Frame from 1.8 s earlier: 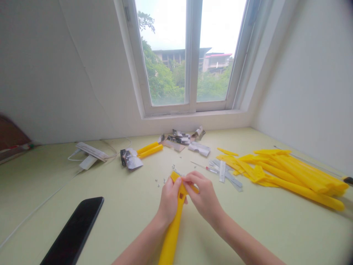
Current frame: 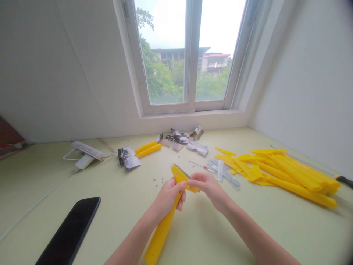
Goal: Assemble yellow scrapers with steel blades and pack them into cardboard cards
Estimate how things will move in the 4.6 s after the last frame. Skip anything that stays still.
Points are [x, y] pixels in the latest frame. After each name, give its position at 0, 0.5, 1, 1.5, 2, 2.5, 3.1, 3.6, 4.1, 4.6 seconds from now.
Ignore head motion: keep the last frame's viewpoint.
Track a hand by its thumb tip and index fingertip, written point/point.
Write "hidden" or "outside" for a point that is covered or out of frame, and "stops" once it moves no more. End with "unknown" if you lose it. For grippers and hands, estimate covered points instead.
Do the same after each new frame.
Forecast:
yellow scraper with steel blade: [170, 211] [157, 195] [159, 200] [168, 207] [172, 214] [172, 216] [164, 205] [164, 204] [165, 205] [166, 206]
left hand: [185, 181]/[187, 187] [165, 166]/[164, 172] [170, 169]/[168, 175] [180, 181]/[182, 185] [186, 189]/[189, 191] [187, 189]/[191, 190] [174, 174]/[173, 180] [173, 174]/[172, 180] [175, 175]/[175, 179] [177, 176]/[177, 179]
right hand: [188, 180]/[189, 184] [186, 181]/[182, 183] [184, 181]/[180, 185] [184, 165]/[183, 166] [181, 179]/[179, 179] [182, 177]/[180, 176] [196, 170]/[192, 171] [190, 177]/[187, 181] [184, 172]/[182, 174] [181, 177]/[179, 179]

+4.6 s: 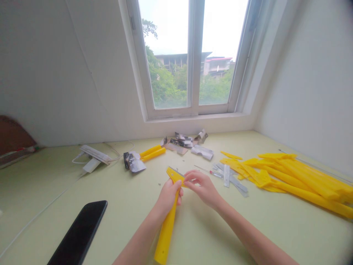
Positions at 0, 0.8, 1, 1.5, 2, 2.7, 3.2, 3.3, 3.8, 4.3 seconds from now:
yellow scraper with steel blade: [172, 211] [173, 211] [173, 211] [171, 212] [171, 211] [173, 209] [183, 190] [184, 183] stops
left hand: [182, 180]/[182, 184] [182, 182]/[183, 186] [183, 182]/[184, 186] [184, 183]/[185, 188] [185, 183]/[186, 188] [185, 182]/[185, 182] [184, 194]/[192, 180] [183, 195]/[192, 179] [180, 194]/[194, 179] [179, 195]/[194, 179]
right hand: [186, 181]/[184, 184] [186, 184]/[185, 184] [186, 185]/[185, 179] [189, 184]/[190, 189] [190, 184]/[192, 189] [192, 184]/[197, 187] [196, 181]/[200, 184] [195, 181]/[200, 183] [195, 181]/[200, 184] [194, 180]/[198, 180]

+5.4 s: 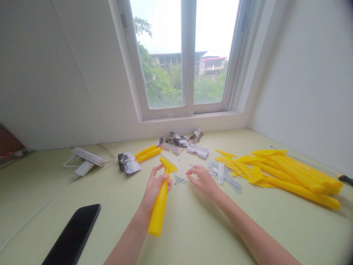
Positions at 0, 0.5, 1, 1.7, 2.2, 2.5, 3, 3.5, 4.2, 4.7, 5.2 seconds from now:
yellow scraper with steel blade: [163, 194] [164, 195] [165, 197] [173, 202] [174, 202] [174, 202] [174, 203] [167, 198] stops
small clear-handled screwdriver: [207, 171] [207, 171] hidden hidden hidden hidden hidden [206, 170] [201, 164] [199, 167] [198, 167]
left hand: [168, 174]/[165, 165] [171, 176]/[167, 167] [173, 177]/[170, 167] [182, 186]/[181, 175] [183, 186]/[182, 176] [183, 187]/[182, 176] [184, 187]/[182, 177] [175, 179]/[173, 169] [176, 179]/[173, 170] stops
right hand: [191, 175]/[187, 178] [186, 177]/[186, 182] [193, 171]/[191, 173] [187, 169]/[185, 172] [186, 171]/[184, 173] [187, 171]/[184, 174] [187, 171]/[185, 172] [208, 169]/[209, 170] [204, 166]/[203, 166] [201, 168]/[199, 170] [200, 169]/[200, 170]

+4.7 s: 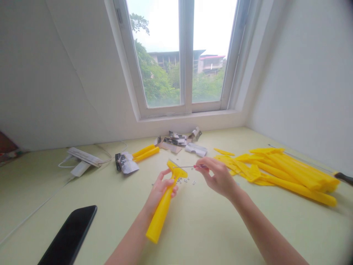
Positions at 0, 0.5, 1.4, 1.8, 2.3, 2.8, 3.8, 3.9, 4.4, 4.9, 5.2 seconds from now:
right hand: [199, 168]/[197, 169] [198, 168]/[198, 170] [202, 166]/[200, 167] [199, 167]/[201, 169] [202, 166]/[198, 166] [201, 166]/[196, 160] [198, 167]/[201, 170] [200, 165]/[200, 168] [199, 167]/[201, 170] [200, 167]/[200, 168] [201, 166]/[198, 164]

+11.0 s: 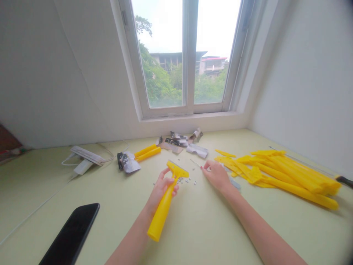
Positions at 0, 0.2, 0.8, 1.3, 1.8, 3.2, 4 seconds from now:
small clear-handled screwdriver: [203, 168] [201, 167] [192, 161] [192, 161] [192, 161] hidden [202, 160]
right hand: [204, 167]/[205, 169] [201, 168]/[199, 167] [199, 170]/[194, 173] [189, 171]/[187, 172] [188, 171]/[186, 172] [194, 166]/[191, 167] [208, 161]/[203, 161]

